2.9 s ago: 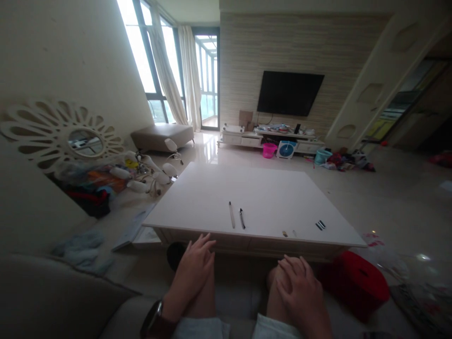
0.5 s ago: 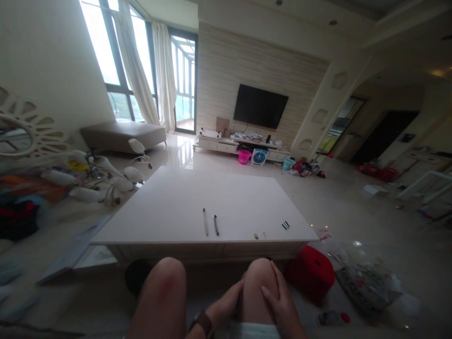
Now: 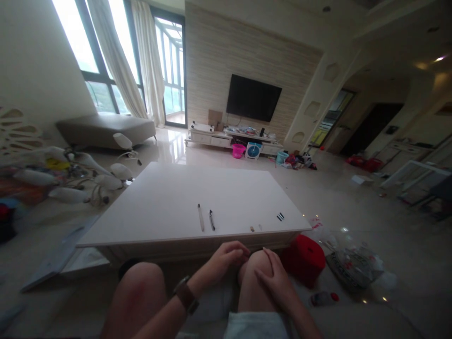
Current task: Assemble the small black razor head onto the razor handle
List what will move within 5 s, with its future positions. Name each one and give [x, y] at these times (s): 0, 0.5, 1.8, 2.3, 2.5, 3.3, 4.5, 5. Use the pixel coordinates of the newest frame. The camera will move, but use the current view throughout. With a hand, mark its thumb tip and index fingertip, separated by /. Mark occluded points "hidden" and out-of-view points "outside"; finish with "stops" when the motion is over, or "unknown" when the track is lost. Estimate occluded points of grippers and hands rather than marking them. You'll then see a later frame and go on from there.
small black razor head: [279, 218] [279, 218] [211, 214] hidden hidden hidden [213, 211] [213, 201]
left hand: [244, 256]/[250, 257] [213, 232]/[216, 233] [208, 236]/[206, 238] [207, 222]/[204, 227] [207, 214]/[204, 220] [208, 194]/[208, 199] unknown
right hand: [260, 270]/[264, 250] [272, 226]/[271, 228] [212, 218]/[210, 219] [210, 227]/[208, 227] [209, 223]/[207, 225] [200, 212]/[193, 213] [213, 213]/[211, 214] [212, 202]/[211, 202]

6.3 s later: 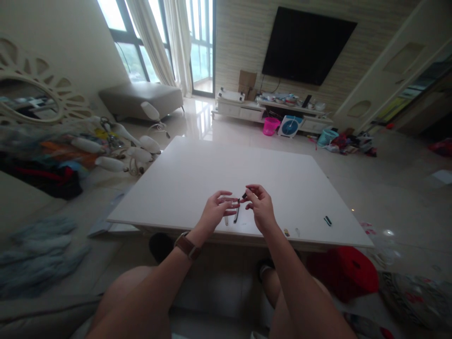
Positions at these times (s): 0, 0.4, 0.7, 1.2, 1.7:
small black razor head: [244, 196] [237, 194] [235, 198] [233, 196] [237, 196]
right hand: [245, 189]/[248, 188] [241, 192]/[241, 194] [238, 194]/[237, 196] [237, 195]/[235, 196] [241, 196]/[238, 194]

